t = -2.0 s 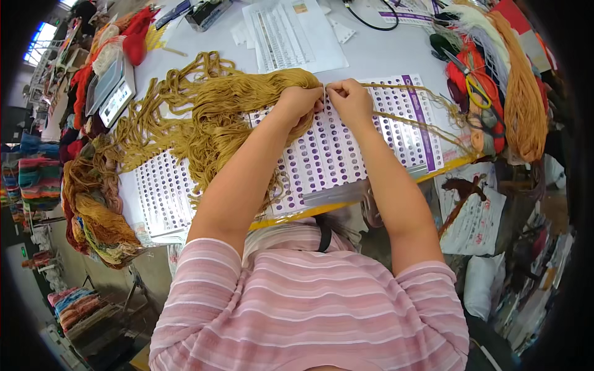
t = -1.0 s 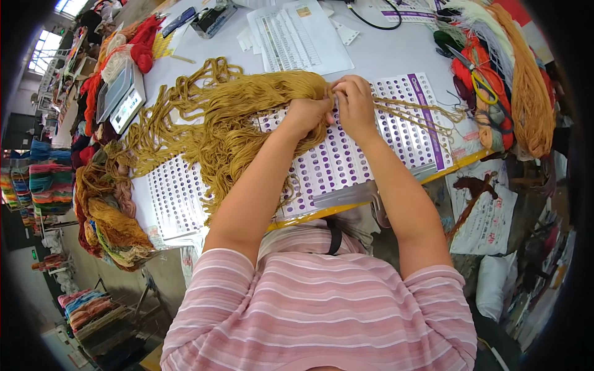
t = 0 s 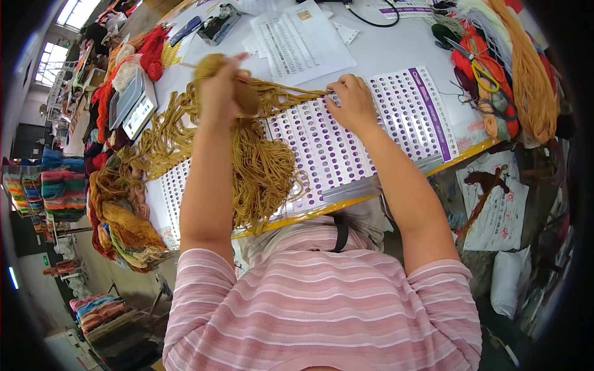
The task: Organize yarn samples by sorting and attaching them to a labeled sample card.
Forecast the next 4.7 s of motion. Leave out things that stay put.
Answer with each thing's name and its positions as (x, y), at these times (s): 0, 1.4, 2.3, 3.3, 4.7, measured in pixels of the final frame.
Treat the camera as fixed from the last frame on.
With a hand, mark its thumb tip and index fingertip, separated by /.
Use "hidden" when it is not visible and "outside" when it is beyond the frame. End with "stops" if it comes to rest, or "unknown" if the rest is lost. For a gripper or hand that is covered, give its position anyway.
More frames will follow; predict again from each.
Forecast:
large mustard yarn bundle: (246, 130) (257, 111) (232, 149) (224, 163) (225, 165)
thin bunch of mustard yarn strands: (283, 88) (319, 92) hidden hidden hidden
thin bunch of mustard yarn strands: hidden hidden (269, 118) (270, 141) (270, 138)
left hand: (233, 59)/(233, 58) (316, 90)/(314, 94) (207, 114)/(248, 81) (221, 142)/(246, 95) (229, 146)/(243, 98)
right hand: (331, 98)/(332, 88) (331, 98)/(336, 85) (262, 134)/(263, 131) (259, 162)/(253, 148) (266, 159)/(265, 153)

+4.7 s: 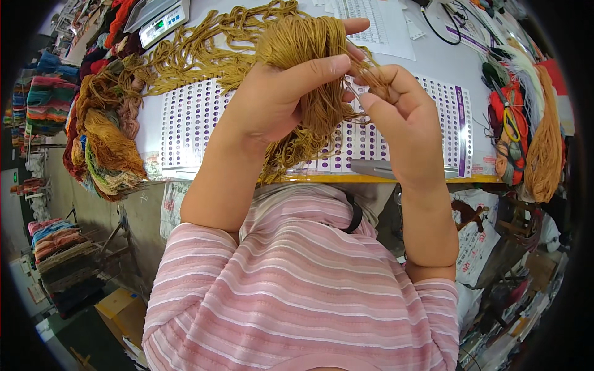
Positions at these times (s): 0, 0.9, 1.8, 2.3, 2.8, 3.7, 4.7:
large mustard yarn bundle: (308, 83) (294, 85) (310, 64) (316, 63) (310, 55) (318, 79) (307, 52)
thin bunch of mustard yarn strands: (373, 79) (435, 61) (452, 106) (447, 103) (441, 101) (381, 64) (385, 68)
left hand: (344, 61)/(357, 28) (276, 70)/(291, 58) (386, 68)/(389, 70) (394, 73)/(395, 76) (356, 35)/(358, 39) (332, 21)/(328, 24) (393, 67)/(387, 71)
right hand: (361, 97)/(358, 91) (494, 87)/(478, 78) (414, 73)/(409, 75) (402, 78)/(401, 77) (403, 82)/(405, 76) (410, 74)/(408, 70) (391, 80)/(400, 69)

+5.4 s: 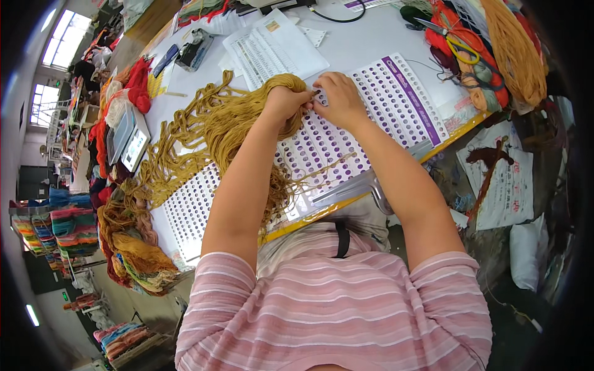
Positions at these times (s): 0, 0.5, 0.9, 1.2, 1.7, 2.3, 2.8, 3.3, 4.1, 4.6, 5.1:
large mustard yarn bundle: (241, 121) (242, 120) (246, 135) (231, 156) (224, 170) (216, 187) (204, 173) (222, 182) (209, 173) (215, 178) (220, 139)
thin bunch of mustard yarn strands: (311, 96) (302, 93) (276, 110) stops
thin bunch of mustard yarn strands: hidden hidden hidden hidden (252, 145) (253, 154) (244, 162) (250, 146) (244, 159) (416, 62) (456, 69)
left hand: (311, 95)/(310, 98) (293, 85)/(294, 87) (212, 91)/(251, 71) (184, 126)/(232, 89) unknown
right hand: (316, 101)/(319, 85) (318, 101)/(318, 86) (291, 103)/(291, 85) (261, 137)/(257, 133) (255, 164)/(256, 160) (257, 171)/(257, 169) (251, 177)/(248, 173) (240, 161)/(235, 150) (243, 174)/(244, 173) (510, 49)/(500, 43) (461, 22)/(450, 18)

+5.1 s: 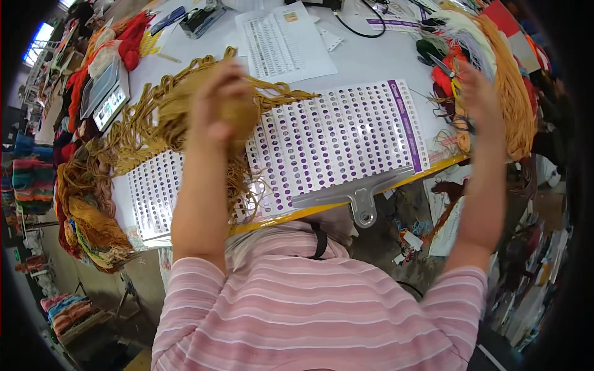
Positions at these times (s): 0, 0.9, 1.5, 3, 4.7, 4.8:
large mustard yarn bundle: (218, 116) (247, 107) (247, 103) (221, 123) (228, 115) (227, 116)
thin bunch of mustard yarn strands: (457, 111) (394, 104) (383, 102) (272, 71) (298, 101) (298, 101)
left hand: (234, 83)/(238, 67) (334, 93)/(335, 95) (289, 72)/(295, 65) (181, 45)/(181, 53) (256, 120)/(268, 67) (256, 120)/(267, 68)
right hand: (477, 74)/(468, 67) (343, 97)/(341, 94) (344, 93)/(344, 91) (339, 97)/(341, 85) (285, 140)/(269, 138) (285, 141)/(269, 139)

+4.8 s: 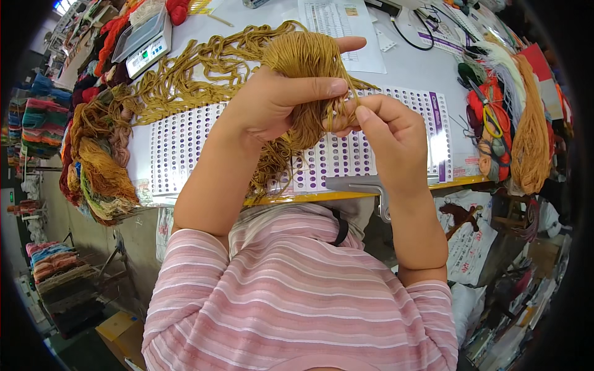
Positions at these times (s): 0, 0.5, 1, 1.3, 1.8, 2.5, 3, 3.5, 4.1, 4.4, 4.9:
large mustard yarn bundle: (306, 74) (306, 76) (306, 74) (304, 75) (284, 82) (254, 95) (300, 79) (299, 78) (307, 73) (308, 75) (322, 86)
thin bunch of mustard yarn strands: (345, 107) (344, 111) (349, 110) (349, 110) (356, 108) (516, 158) (437, 117) (435, 118) (425, 115) (427, 117) (374, 75)
left hand: (343, 83)/(350, 44) (348, 88)/(358, 45) (354, 91)/(360, 43) (349, 92)/(356, 43) (308, 105)/(341, 72) (196, 21)/(212, 5) (377, 86)/(382, 88) (387, 89)/(387, 91) (374, 68)/(376, 64) (392, 94)/(391, 93) (335, 45)/(332, 46)
right hand: (360, 111)/(343, 107) (357, 111)/(344, 111) (347, 119)/(344, 112) (348, 120)/(345, 115) (360, 133)/(355, 129) (536, 131)/(533, 123) (392, 90)/(391, 91) (393, 95)/(392, 92) (397, 91)/(399, 88) (401, 93)/(405, 84) (391, 93)/(395, 92)

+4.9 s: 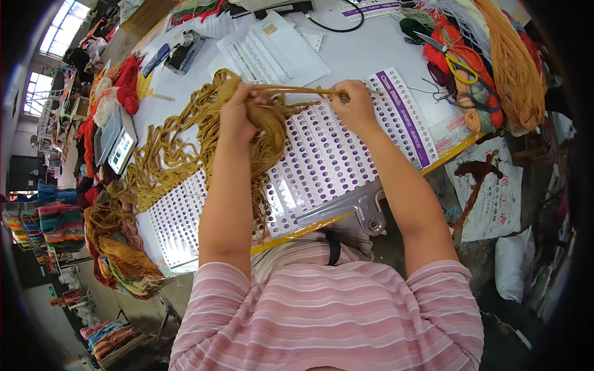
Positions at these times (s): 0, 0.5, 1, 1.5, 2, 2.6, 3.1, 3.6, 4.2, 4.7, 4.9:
large mustard yarn bundle: (260, 130) (252, 140) (219, 146) (235, 153) (205, 148) (204, 158) (195, 162) (194, 165) (191, 169) (191, 168) (195, 166)
thin bunch of mustard yarn strands: (306, 91) (289, 97) (248, 90) (261, 101) (280, 118) (280, 118) (280, 118) (280, 118) (280, 118) hidden hidden
thin bunch of mustard yarn strands: hidden hidden hidden hidden (249, 171) (247, 172) (242, 169) (240, 188) (243, 185) (237, 179) (241, 173)
left hand: (253, 84)/(251, 87) (227, 95)/(226, 98) (154, 83)/(157, 88) (212, 99)/(246, 78) (224, 151)/(227, 90) (228, 169)/(220, 98) (215, 178)/(214, 102) (216, 176)/(208, 98) (209, 183)/(211, 104) (214, 182)/(212, 104) (218, 173)/(212, 102)
right hand: (334, 98)/(338, 95) (335, 98)/(338, 94) (333, 100)/(331, 86) (252, 133)/(255, 114) (254, 153)/(246, 154) (260, 164)/(257, 164) (249, 178)/(246, 173) (251, 175)/(245, 179) (256, 174)/(249, 176) (240, 186)/(236, 179) (240, 186)/(238, 180)

